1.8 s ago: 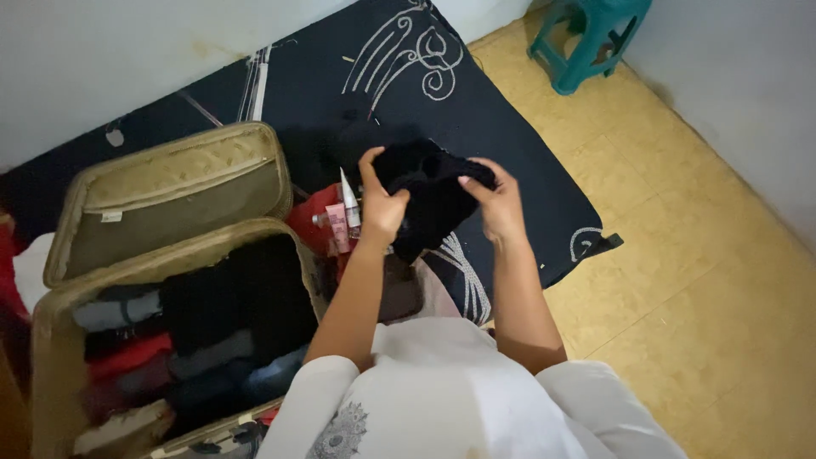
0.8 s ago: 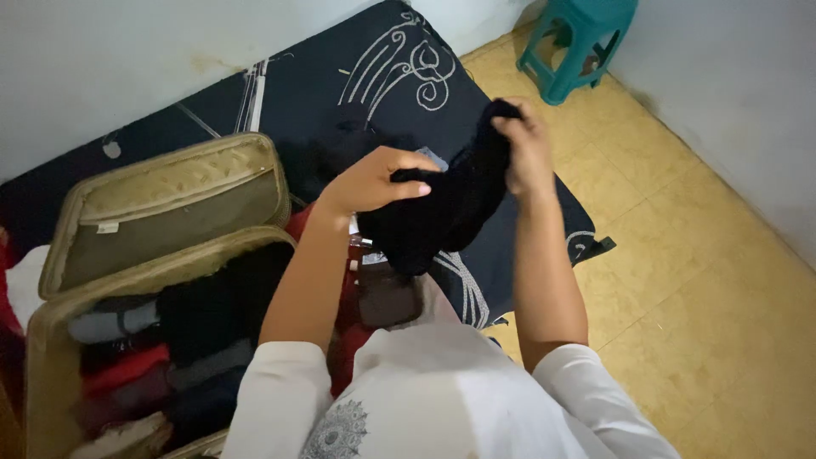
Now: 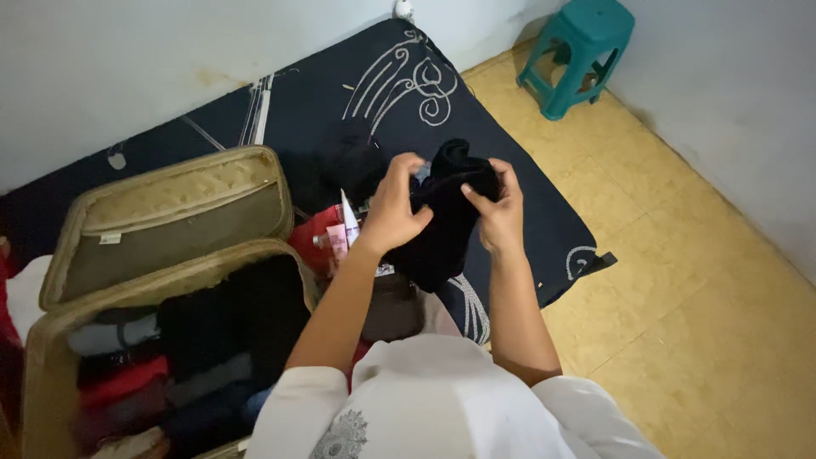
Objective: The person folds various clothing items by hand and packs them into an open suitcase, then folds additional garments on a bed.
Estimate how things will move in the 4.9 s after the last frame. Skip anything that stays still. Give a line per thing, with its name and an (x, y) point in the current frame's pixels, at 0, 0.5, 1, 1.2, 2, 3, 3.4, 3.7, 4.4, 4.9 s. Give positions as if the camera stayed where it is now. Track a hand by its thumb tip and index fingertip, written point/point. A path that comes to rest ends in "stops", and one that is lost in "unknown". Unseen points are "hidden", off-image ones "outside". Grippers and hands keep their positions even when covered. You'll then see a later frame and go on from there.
black garment: (441, 214) (447, 220) (434, 186) (439, 184) (440, 204) (449, 217) (442, 215) (439, 212) (444, 221) (429, 214)
left hand: (430, 208)/(422, 163) (436, 223)/(433, 186) (425, 156)/(415, 124) (417, 167)/(414, 159) (412, 152)/(414, 150) (437, 225)/(437, 211) (414, 178)/(420, 176) (400, 169)/(393, 174) (399, 168)/(402, 169) (424, 167)/(418, 166)
right hand: (462, 189)/(480, 165) (488, 198)/(491, 166) (457, 197)/(457, 178) (473, 176)/(477, 148) (478, 198)/(478, 183) (497, 191)/(493, 175) (485, 202)/(475, 185) (490, 201)/(490, 199) (525, 196)/(531, 187) (459, 204)/(456, 200)

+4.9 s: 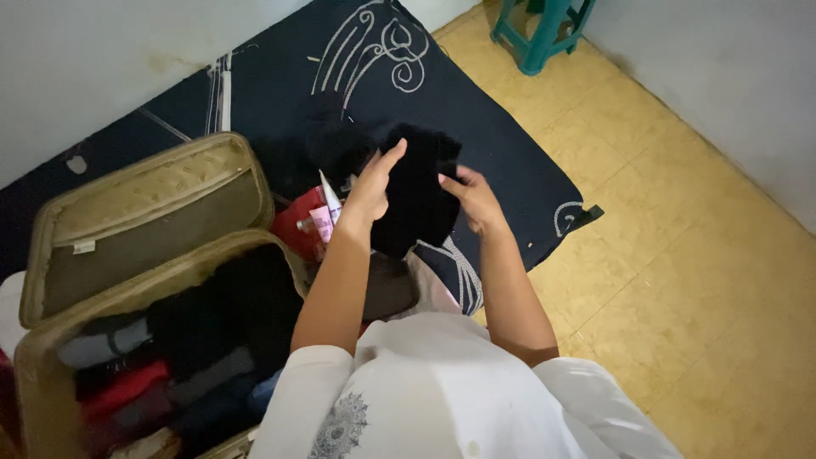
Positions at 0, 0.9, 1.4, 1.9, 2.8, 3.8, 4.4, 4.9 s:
black garment: (413, 191) (428, 206) (433, 185) (477, 87) (454, 207) (452, 220) (457, 202) (446, 204)
left hand: (402, 143)/(397, 142) (407, 195)/(414, 166) (404, 145)/(408, 126) (442, 7)/outside (413, 279)/(418, 274) (443, 207)/(436, 190) (442, 212)/(436, 193) (415, 201)/(413, 170)
right hand: (443, 177)/(439, 173) (471, 169)/(458, 158) (478, 156)/(484, 135) (552, 28)/outside (462, 293)/(459, 282) (470, 223)/(471, 212) (474, 229)/(466, 211) (471, 234)/(476, 220)

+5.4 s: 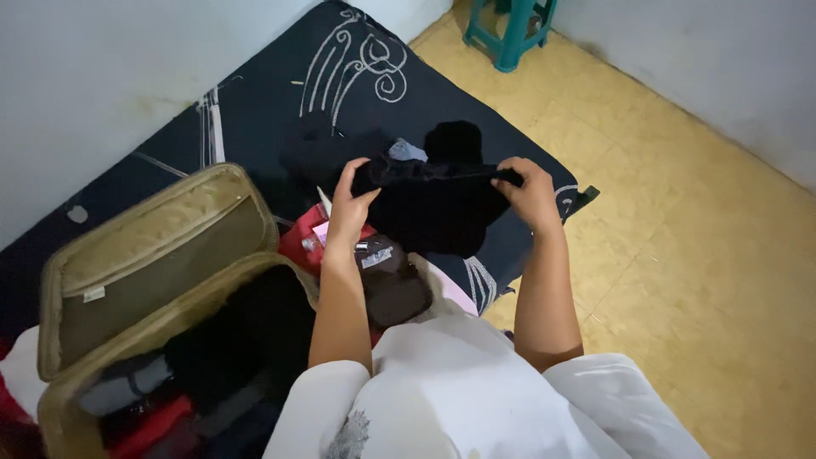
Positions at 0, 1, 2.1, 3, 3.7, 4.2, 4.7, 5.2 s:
black garment: (436, 201) (446, 203) (448, 183) (448, 173) (452, 153) (444, 163) (470, 180) (468, 176)
left hand: (382, 188)/(371, 158) (393, 181)/(386, 171) (413, 181)/(382, 144) (428, 163)/(414, 127) (420, 127)/(417, 116) (414, 124)/(410, 110) (453, 216)/(438, 181) (429, 214)/(435, 162)
right hand: (495, 183)/(502, 172) (512, 160)/(527, 158) (486, 172)/(497, 146) (517, 132)/(516, 107) (524, 111)/(527, 94) (472, 178)/(467, 168) (507, 136)/(524, 137) (493, 178)/(505, 127)

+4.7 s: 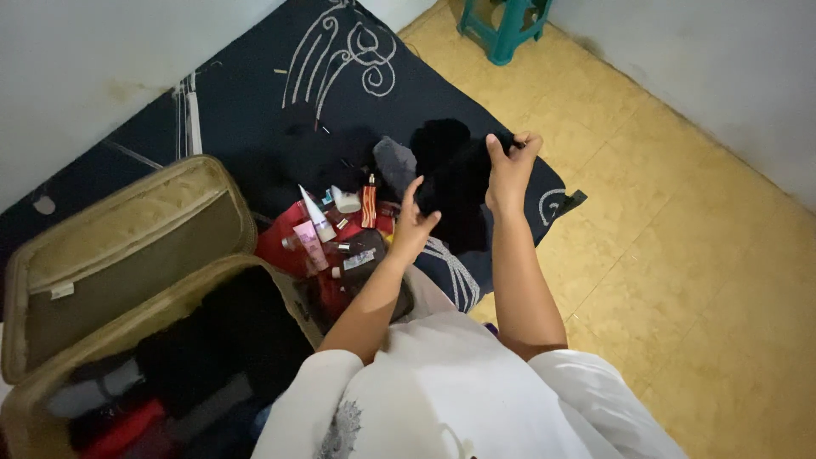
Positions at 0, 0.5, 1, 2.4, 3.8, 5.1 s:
black garment: (454, 182) (451, 178) (445, 181) (452, 170) (459, 153) (450, 184)
left hand: (438, 218)/(423, 183) (413, 216)/(419, 164) (404, 200)/(419, 180) (420, 155)/(420, 136) (409, 109)/(403, 78) (395, 134)/(410, 110)
right hand: (490, 139)/(507, 139) (475, 181)/(487, 130) (471, 183)/(471, 172) (480, 141)/(494, 123) (496, 127)/(506, 81) (509, 141)/(499, 122)

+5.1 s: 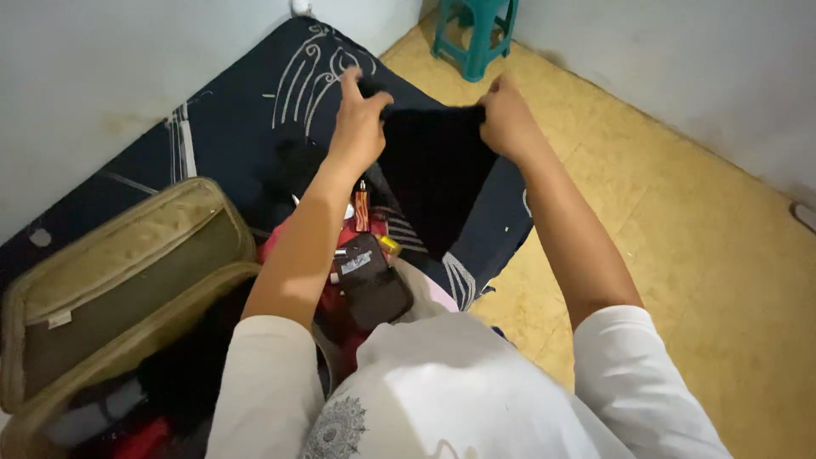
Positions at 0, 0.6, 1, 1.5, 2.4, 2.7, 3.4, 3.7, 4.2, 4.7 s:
black garment: (435, 168) (434, 121) (436, 132) (441, 168) (443, 180) (443, 179) (440, 205) (441, 208) stops
left hand: (377, 123)/(389, 97) (362, 62)/(364, 39) (363, 36)/(364, 30) (395, 124)/(399, 102) (417, 181)/(415, 176) (413, 184)/(409, 168) (410, 257)/(406, 243) (418, 281)/(420, 263) (430, 284)/(430, 264) (419, 221)/(425, 205)
right hand: (489, 123)/(478, 105) (499, 58)/(509, 40) (507, 39)/(513, 24) (487, 106)/(489, 96) (474, 181)/(476, 169) (474, 189)/(482, 180) (470, 254)/(482, 244) (461, 274)/(460, 250) (453, 272)/(448, 262) (459, 219)/(444, 206)

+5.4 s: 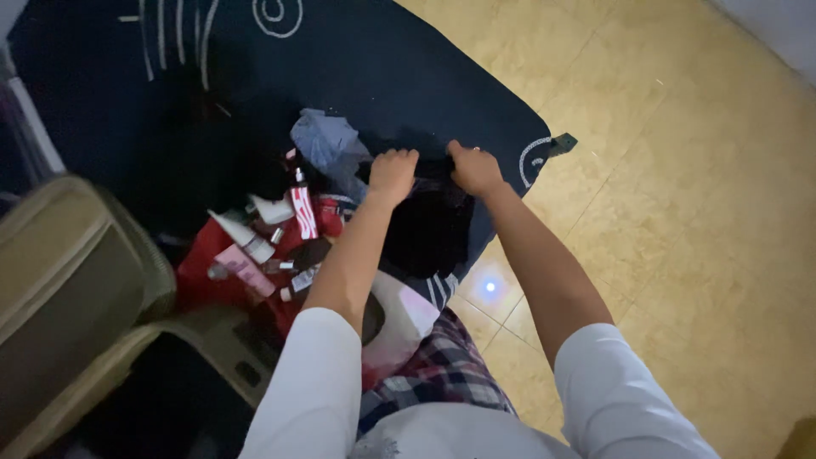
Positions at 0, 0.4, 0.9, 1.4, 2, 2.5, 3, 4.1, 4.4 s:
black garment: (427, 214) (433, 210) (434, 209) (433, 226) (430, 238) (430, 238) (424, 255) outside outside
left hand: (409, 168)/(411, 160) (422, 163)/(425, 158) (419, 173)/(428, 141) (419, 213)/(420, 199) (410, 241)/(415, 218) (412, 253)/(420, 234) (409, 254)/(385, 226) outside outside
right hand: (458, 171)/(454, 153) (452, 167)/(451, 158) (451, 180)/(446, 158) (444, 215)/(440, 195) (444, 236)/(440, 218) (433, 258)/(425, 226) (429, 253)/(430, 239) outside/(176, 458) outside

